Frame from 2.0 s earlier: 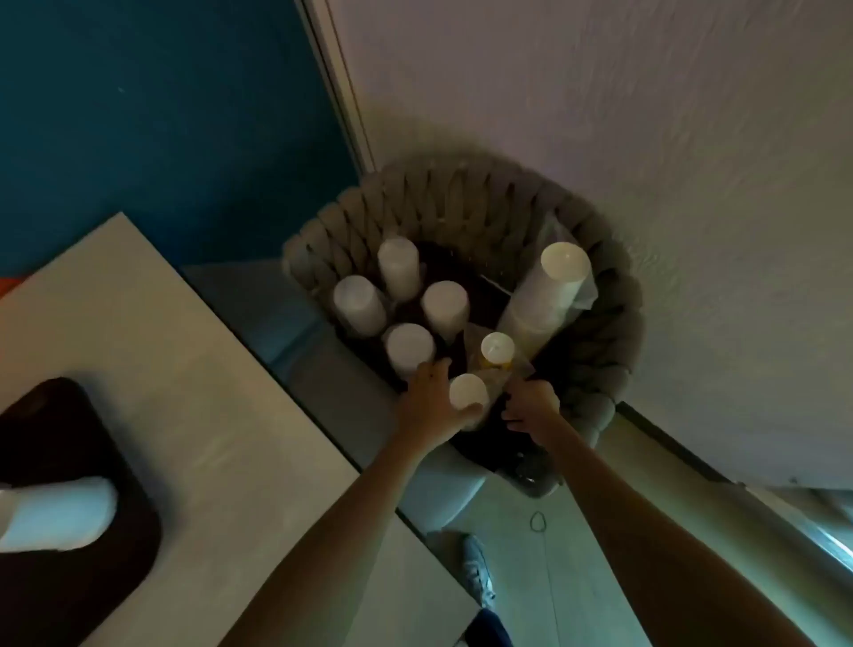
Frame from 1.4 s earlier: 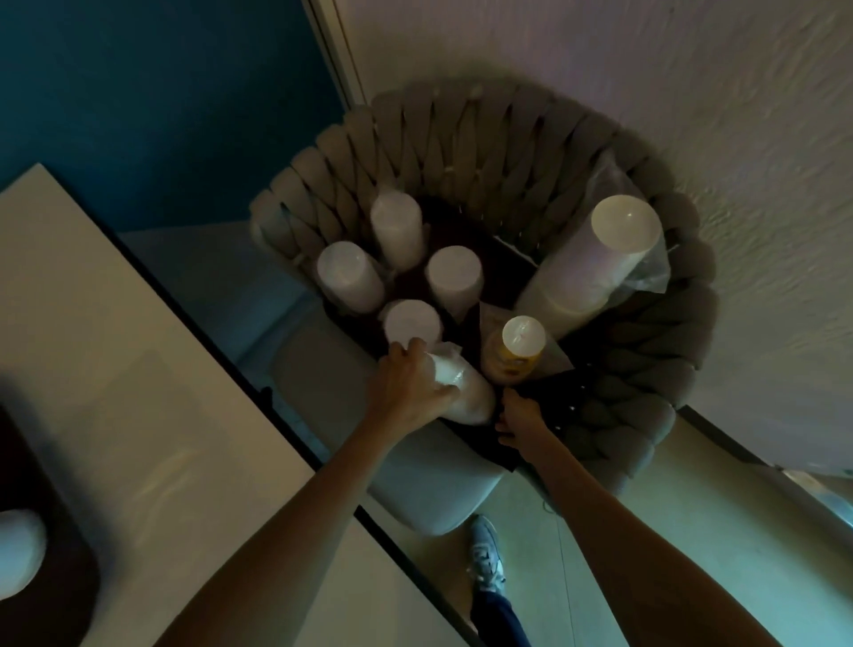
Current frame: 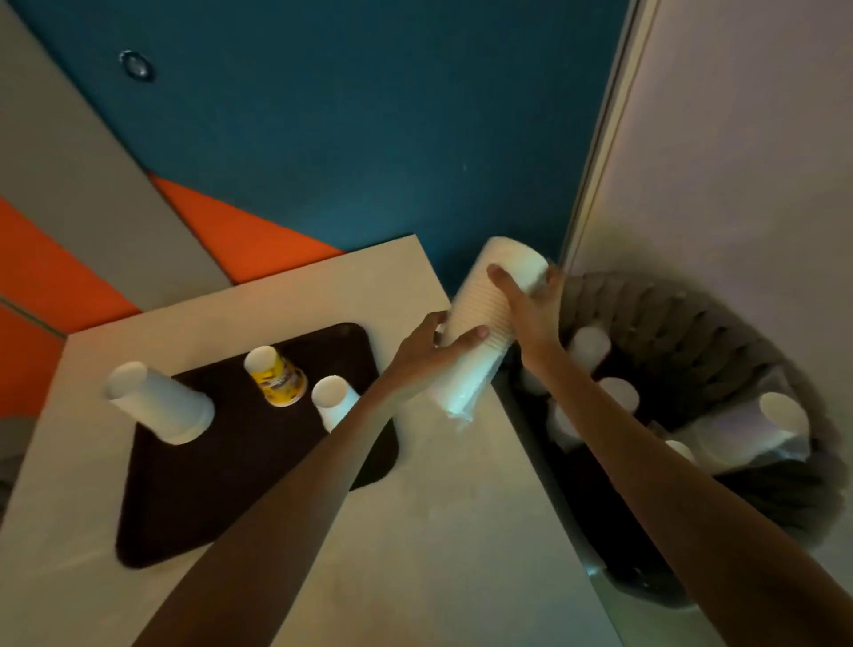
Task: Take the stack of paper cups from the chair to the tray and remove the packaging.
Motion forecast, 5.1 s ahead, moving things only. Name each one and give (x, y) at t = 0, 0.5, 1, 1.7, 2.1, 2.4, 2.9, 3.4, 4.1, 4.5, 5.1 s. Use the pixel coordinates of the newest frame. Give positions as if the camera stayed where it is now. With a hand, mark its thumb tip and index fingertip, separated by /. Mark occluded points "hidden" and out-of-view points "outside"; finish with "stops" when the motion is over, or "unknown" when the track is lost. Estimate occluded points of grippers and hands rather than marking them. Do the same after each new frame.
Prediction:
stack of white paper cups: (485, 327) (210, 390) (160, 437) (192, 440) (217, 438) (206, 440) (187, 441) (227, 446) (204, 443) (231, 439) (191, 441)
clear plastic sleeve: (468, 380) (209, 461) (152, 482) (181, 475) (209, 463) (196, 466) (175, 470) (217, 465) (193, 470) (221, 468) (177, 469)
left hand: (484, 325)/(453, 313) (141, 369)/(210, 366) (112, 424)/(156, 411) (143, 411)/(186, 407) (180, 434)/(204, 423) (165, 430)/(185, 424) (125, 410)/(162, 403) (178, 429)/(197, 424) (150, 416)/(170, 414) (191, 438)/(202, 436) (137, 404)/(163, 398)
right hand: (488, 271)/(534, 261) (160, 382)/(220, 310) (144, 458)/(175, 391) (175, 469)/(200, 402) (203, 487)/(233, 421) (193, 487)/(219, 403) (182, 473)/(198, 405) (231, 485)/(248, 449) (205, 481)/(226, 421) (234, 485)/(248, 442) (191, 463)/(209, 399)

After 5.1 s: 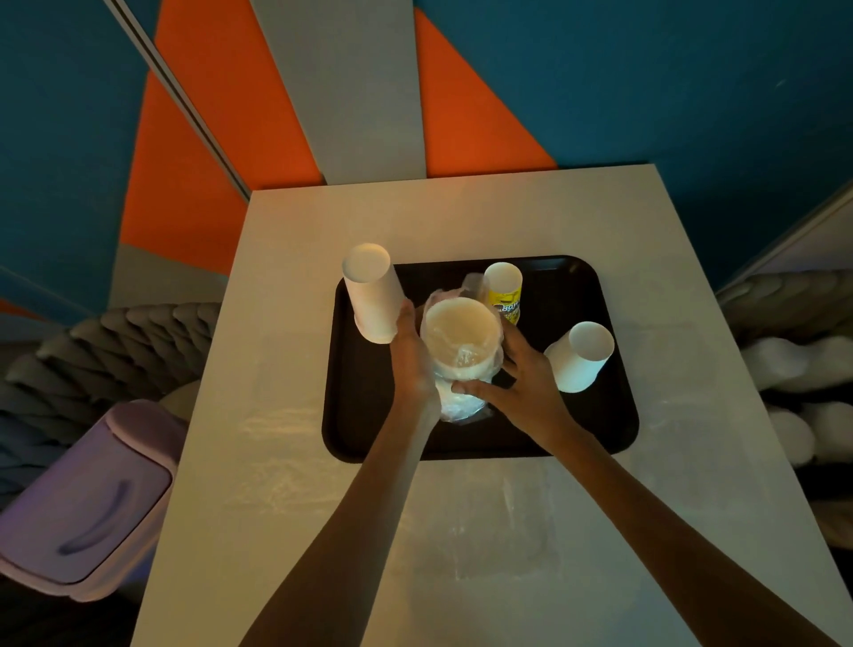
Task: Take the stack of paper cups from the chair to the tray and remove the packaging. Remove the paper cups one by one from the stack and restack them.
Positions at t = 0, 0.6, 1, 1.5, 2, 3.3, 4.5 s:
clear plastic sleeve: (461, 388) (460, 398) (456, 400) (460, 406) (462, 409) (430, 448) (457, 436)
white paper cup: hidden hidden hidden hidden hidden (445, 307) (615, 288)
left hand: (412, 298)/(441, 300) (431, 347)/(448, 344) (408, 330)/(414, 325) (408, 336)/(444, 324) (470, 390)/(447, 346) (476, 395)/(433, 333) (500, 373)/(448, 325)
right hand: (453, 380)/(480, 313) (456, 405)/(469, 356) (471, 394)/(495, 333) (508, 359)/(488, 347) (498, 345)/(486, 334) (409, 316)/(459, 313) (580, 328)/(616, 274)

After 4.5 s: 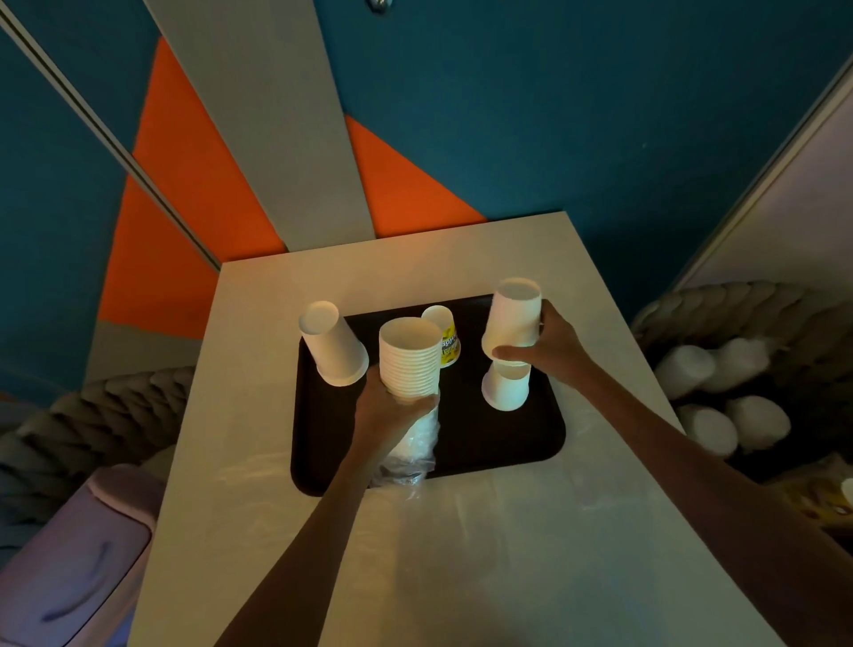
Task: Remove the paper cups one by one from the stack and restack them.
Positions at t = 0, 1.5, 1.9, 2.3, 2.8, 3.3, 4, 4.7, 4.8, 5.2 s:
stack of white paper cups: (411, 384) (421, 396) (416, 398) (414, 389) (417, 395) (425, 393) (425, 397) (404, 392) stops
white paper cup: (513, 319) (505, 380) (505, 380) (505, 380) hidden hidden hidden hidden hidden hidden
white paper cup: hidden (418, 350) (422, 332) (466, 331) (511, 367) (506, 381) (506, 381) (506, 381) (506, 381) hidden
white paper cup: hidden hidden hidden hidden hidden (422, 352) (423, 353) (461, 321) (486, 311) (505, 376)
right hand: (495, 353)/(520, 307) (392, 369)/(420, 347) (407, 321)/(419, 290) (471, 352)/(465, 321) (494, 385)/(526, 324) (396, 356)/(424, 342) (396, 365)/(426, 349) (451, 355)/(460, 307) (470, 344)/(493, 293) (489, 355)/(533, 296)

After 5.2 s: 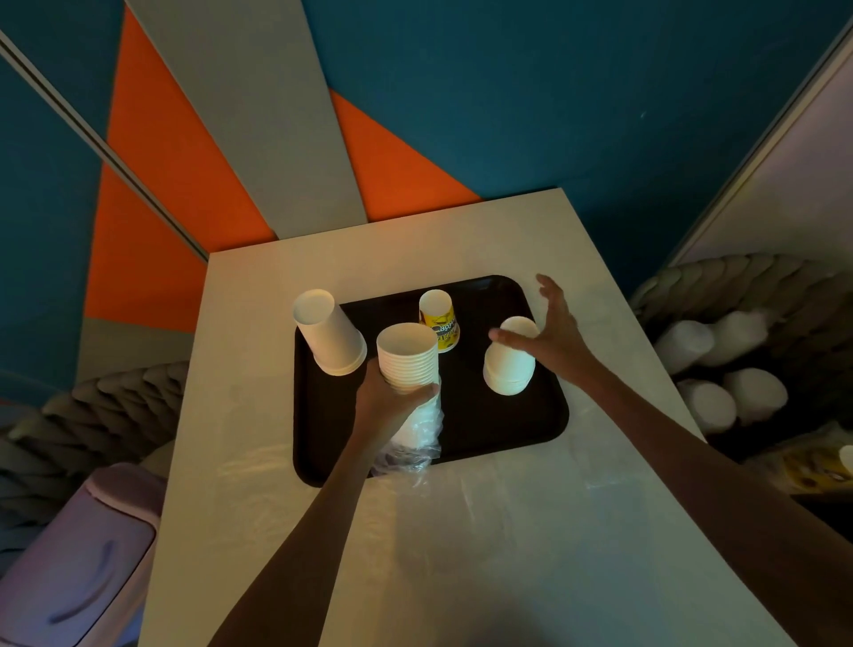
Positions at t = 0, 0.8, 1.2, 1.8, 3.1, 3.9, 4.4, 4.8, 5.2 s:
stack of white paper cups: (411, 380) (424, 383) (420, 386) (416, 360) (431, 366) (417, 365) (420, 358) (426, 364) (428, 363)
white paper cup: hidden (419, 344) (418, 335) (451, 303) (509, 357) (509, 357) hidden hidden hidden
white paper cup: hidden hidden hidden hidden (424, 330) (445, 304) (522, 315) (509, 354) (509, 354)
left hand: (434, 387)/(392, 351) (447, 391)/(403, 350) (445, 389)/(401, 346) (438, 363)/(395, 329) (456, 370)/(411, 331) (441, 364)/(400, 330) (445, 360)/(403, 327) (458, 364)/(411, 332) (451, 362)/(405, 327)
right hand: (491, 338)/(534, 276) (394, 362)/(426, 345) (398, 337)/(410, 315) (459, 324)/(457, 284) (401, 352)/(426, 325) (459, 309)/(461, 282) (508, 351)/(535, 297) (462, 303)/(480, 253) (409, 348)/(415, 317)

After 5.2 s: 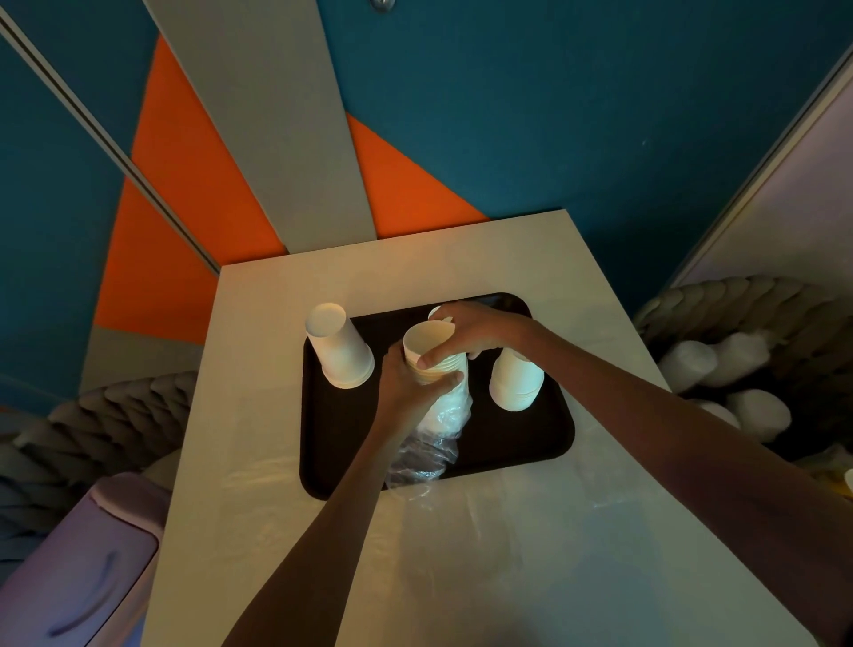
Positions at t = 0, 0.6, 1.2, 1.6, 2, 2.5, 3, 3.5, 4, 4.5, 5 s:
clear plastic sleeve: (425, 454) (429, 461) (433, 462) (434, 463) (434, 465) (429, 466) (430, 471) (427, 468) (423, 462) (423, 469) (426, 470)
white paper cup: (433, 341) (443, 330) (447, 327) (453, 327) (455, 331) (439, 326) (443, 329) (453, 307) (505, 312) (532, 336) (520, 371)
left hand: (460, 377)/(414, 341) (470, 381)/(423, 339) (473, 379)/(428, 339) (477, 383)/(431, 339) (476, 385)/(432, 341) (468, 377)/(425, 340) (468, 386)/(426, 344) (466, 387)/(423, 343) (458, 373)/(415, 336) (456, 382)/(415, 345) (467, 383)/(421, 343)
right hand: (420, 361)/(425, 332) (420, 332)/(446, 331) (426, 321)/(446, 315) (435, 316)/(451, 309) (435, 329)/(450, 318) (431, 322)/(448, 282) (433, 330)/(436, 319) (438, 284)/(453, 271) (499, 333)/(503, 298) (503, 335)/(553, 274) (425, 349)/(444, 330)

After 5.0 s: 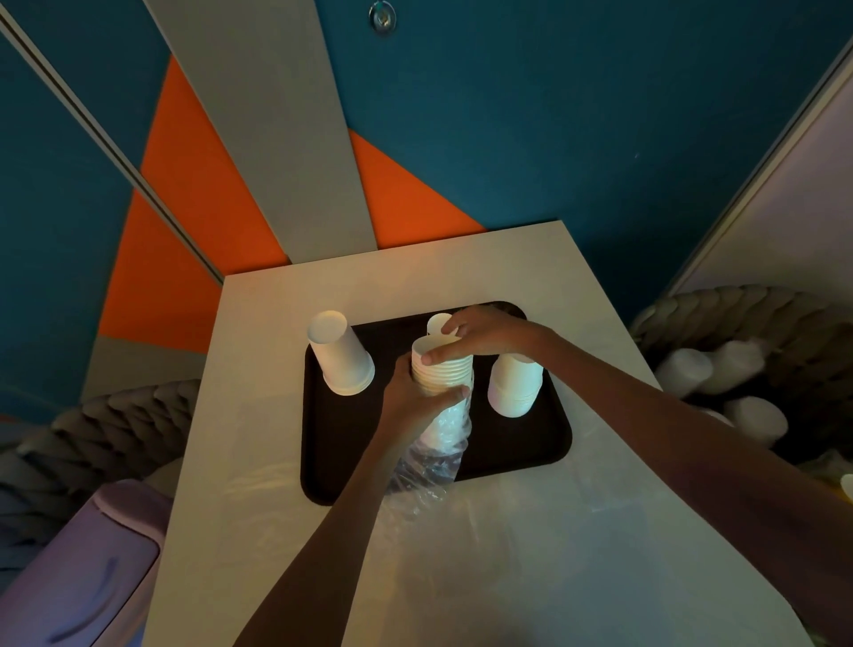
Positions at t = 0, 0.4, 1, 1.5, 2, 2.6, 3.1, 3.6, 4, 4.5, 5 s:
stack of white paper cups: (441, 387) (444, 390) (424, 387) (428, 377) (435, 381) (442, 373) (445, 381) (450, 383) (450, 384) (439, 382) (436, 358)
clear plastic sleeve: (425, 474) (427, 473) (416, 469) (421, 465) (426, 468) (427, 459) (431, 461) (434, 463) (433, 464) (422, 462) (430, 450)
white paper cup: (441, 352) (441, 349) (452, 319) (518, 308) (518, 370) stops
white paper cup: hidden hidden hidden hidden hidden (441, 333) (446, 330) (451, 330) (454, 329) (461, 320) (505, 289)
left hand: (465, 388)/(420, 350) (465, 388)/(426, 352) (445, 381)/(406, 349) (451, 375)/(408, 343) (458, 377)/(417, 344) (465, 368)/(428, 337) (471, 378)/(425, 341) (471, 377)/(430, 344) (472, 381)/(434, 346) (460, 384)/(422, 344) (461, 358)/(417, 325)
right hand: (424, 354)/(442, 336) (415, 354)/(447, 347) (461, 315)/(462, 291) (501, 346)/(520, 288) (480, 318)/(501, 271) (415, 340)/(443, 341) (419, 330)/(449, 335) (427, 320)/(446, 313) (425, 327)/(449, 324) (464, 302)/(469, 296) (501, 322)/(499, 285)

